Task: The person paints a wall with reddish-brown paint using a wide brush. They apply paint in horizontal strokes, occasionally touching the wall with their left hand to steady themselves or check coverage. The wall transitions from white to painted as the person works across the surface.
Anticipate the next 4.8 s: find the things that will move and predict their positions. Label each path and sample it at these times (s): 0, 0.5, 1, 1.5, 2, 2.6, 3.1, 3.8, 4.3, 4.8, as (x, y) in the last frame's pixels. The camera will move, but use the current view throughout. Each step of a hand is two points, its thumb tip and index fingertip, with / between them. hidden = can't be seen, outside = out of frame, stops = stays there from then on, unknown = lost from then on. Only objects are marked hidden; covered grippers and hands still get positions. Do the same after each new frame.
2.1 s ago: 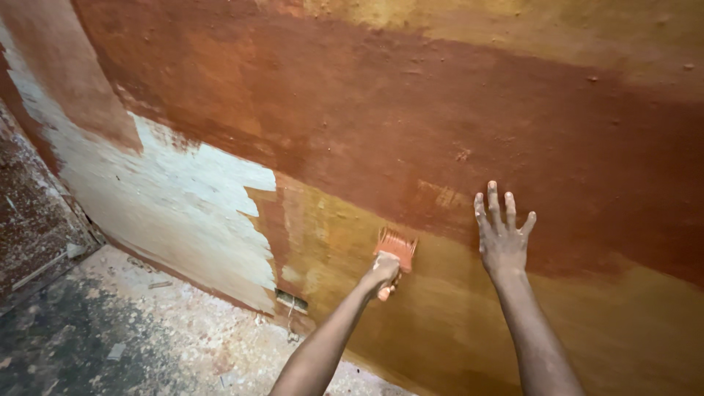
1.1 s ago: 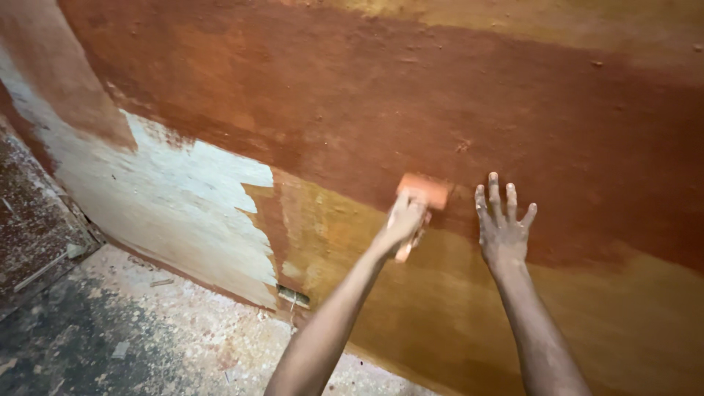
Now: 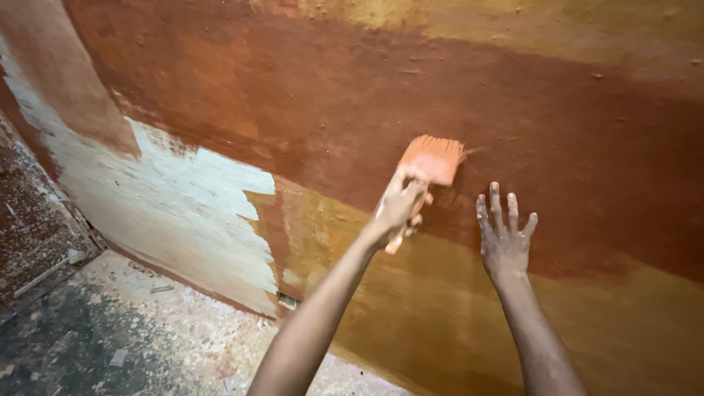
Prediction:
wide orange paintbrush: (424, 181) (406, 235) (409, 218) (420, 183) (394, 246) (416, 195) (403, 234) (389, 250) (418, 192) (402, 242)
left hand: (419, 188)/(418, 185) (410, 240)/(418, 244) (406, 220)/(405, 224) (424, 180)/(422, 182) (396, 237)/(389, 235) (418, 199)/(402, 199) (407, 236)/(399, 237) (396, 241)/(391, 243) (412, 207)/(410, 207) (408, 257)/(405, 248)
right hand: (494, 237)/(482, 196) (497, 239)/(480, 197) (493, 240)/(481, 199) (492, 237)/(481, 196) (490, 236)/(479, 197) (489, 234)/(479, 195) (490, 241)/(481, 196) (494, 235)/(479, 195) (485, 246)/(478, 199) (417, 256)/(407, 263)

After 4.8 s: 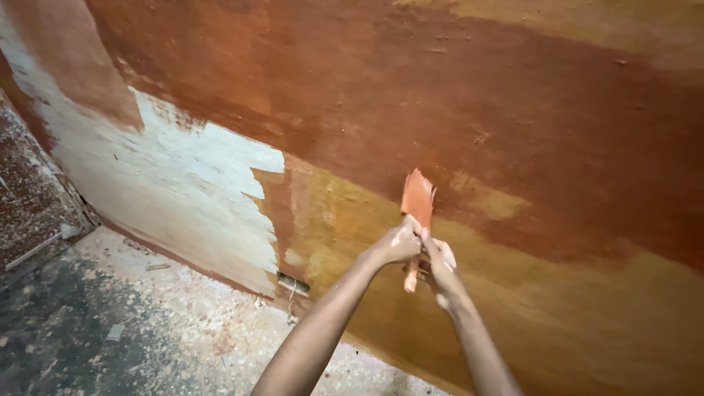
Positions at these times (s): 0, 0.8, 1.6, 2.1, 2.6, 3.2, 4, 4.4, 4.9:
wide orange paintbrush: (416, 221) (459, 240) (439, 230) (486, 224) (486, 219) (452, 227) (495, 239) (439, 237) (442, 238)
left hand: (421, 237)/(417, 228) (406, 184)/(428, 149) (427, 203)/(437, 158) (427, 218)/(435, 156) (426, 220)/(432, 160) (422, 206)/(434, 156) (427, 218)/(436, 156) (421, 199)/(435, 154) (411, 183)/(436, 150)
right hand: (432, 235)/(420, 242) (453, 251)/(469, 241) (443, 235)/(443, 236) (489, 236)/(492, 238) (494, 219)/(491, 222) (459, 225)/(447, 230) (506, 236)/(490, 238) (452, 232)/(436, 247) (449, 228)/(443, 251)

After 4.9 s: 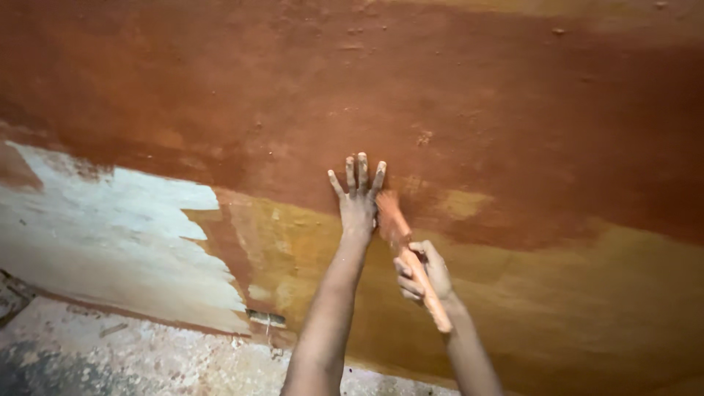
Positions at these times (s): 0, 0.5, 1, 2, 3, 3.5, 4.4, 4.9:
wide orange paintbrush: (407, 253) (499, 264) (593, 227) (574, 265) (537, 280) (512, 251) (553, 280) (485, 238)
left hand: (366, 194)/(384, 158) (386, 224)/(392, 164) (418, 238)/(432, 194) (471, 232)/(507, 189) (460, 228)/(493, 193) (386, 243)/(398, 213) (398, 270)/(397, 243) (402, 269)/(385, 236)
right hand: (413, 242)/(411, 268) (505, 259)/(495, 267) (594, 226)/(597, 236) (574, 269)/(572, 268) (519, 288)/(524, 271) (503, 275)/(506, 258) (527, 291)/(568, 282) (473, 274)/(493, 243)

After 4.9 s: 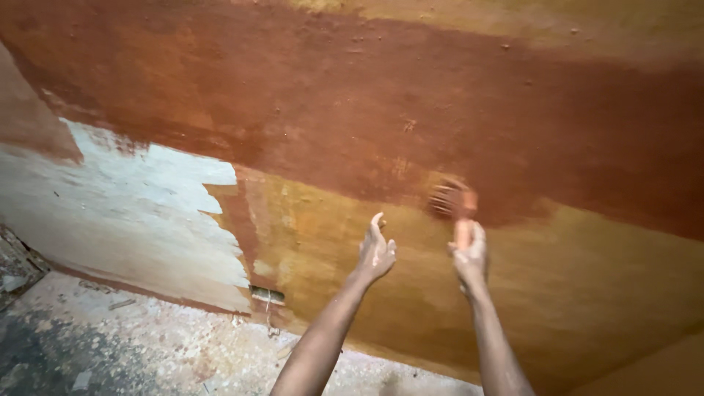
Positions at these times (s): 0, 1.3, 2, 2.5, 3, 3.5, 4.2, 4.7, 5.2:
wide orange paintbrush: (463, 219) (436, 221) (470, 229) (469, 226) (530, 253) (503, 245) (502, 238) (423, 215) (497, 235)
left hand: (391, 243)/(378, 214) (397, 235)/(384, 215) (409, 228)/(400, 210) (426, 226)/(413, 213) (424, 230)/(413, 218) (396, 231)/(391, 219) (368, 217)/(360, 209) (392, 226)/(383, 212) (389, 203)/(384, 198)
right hand: (452, 249)/(470, 224) (448, 260)/(451, 236) (480, 264)/(478, 241) (473, 253)/(482, 239) (510, 278)/(532, 268) (490, 273)/(503, 259) (491, 257)/(503, 252) (429, 246)/(437, 228) (473, 246)/(496, 243)

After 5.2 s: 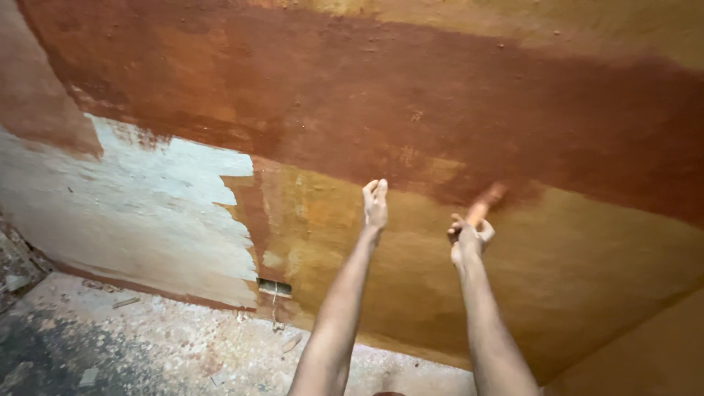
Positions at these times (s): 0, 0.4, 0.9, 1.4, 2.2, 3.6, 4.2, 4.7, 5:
wide orange paintbrush: (481, 209) (460, 203) (428, 202) (493, 217) (454, 205) (454, 200) (477, 215) (447, 208) (433, 202)
left hand: (384, 183)/(378, 180) (382, 177)/(381, 181) (387, 188)/(389, 187) (380, 191)/(383, 195) (379, 198)/(368, 195) (380, 198)/(375, 197) (396, 192)/(384, 168) (390, 188)/(406, 139) (393, 185)/(408, 143)
right hand: (460, 220)/(480, 216) (463, 240)/(470, 217) (430, 232)/(436, 210) (471, 231)/(498, 225) (437, 220)/(459, 213) (434, 220)/(455, 212) (450, 230)/(475, 224) (449, 244)/(454, 226) (442, 235)/(443, 219)

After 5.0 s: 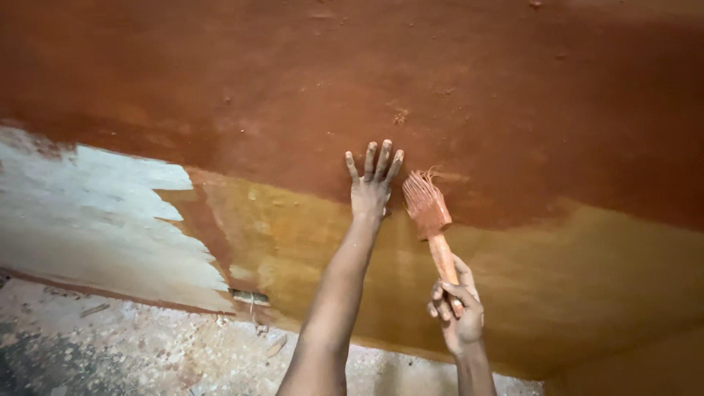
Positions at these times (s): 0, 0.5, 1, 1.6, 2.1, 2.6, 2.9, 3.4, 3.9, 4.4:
wide orange paintbrush: (436, 234) (495, 247) (422, 231) (444, 241) (457, 233) (468, 236) (415, 231) (420, 233) (473, 230) (494, 234)
left hand: (384, 199)/(402, 148) (386, 213)/(397, 152) (372, 182)/(396, 146) (386, 200)/(403, 154) (387, 195)/(406, 150) (361, 177)/(396, 143) (364, 175)/(394, 143) (357, 174)/(394, 143) (364, 175)/(397, 143) (368, 175)/(399, 142)
right hand: (448, 284)/(448, 257) (489, 285)/(499, 267) (430, 279)/(433, 255) (439, 271)/(448, 240) (453, 264)/(466, 233) (453, 257)/(471, 231) (413, 271)/(422, 232) (412, 255)/(427, 226) (452, 248)/(477, 230) (480, 248)/(500, 232)

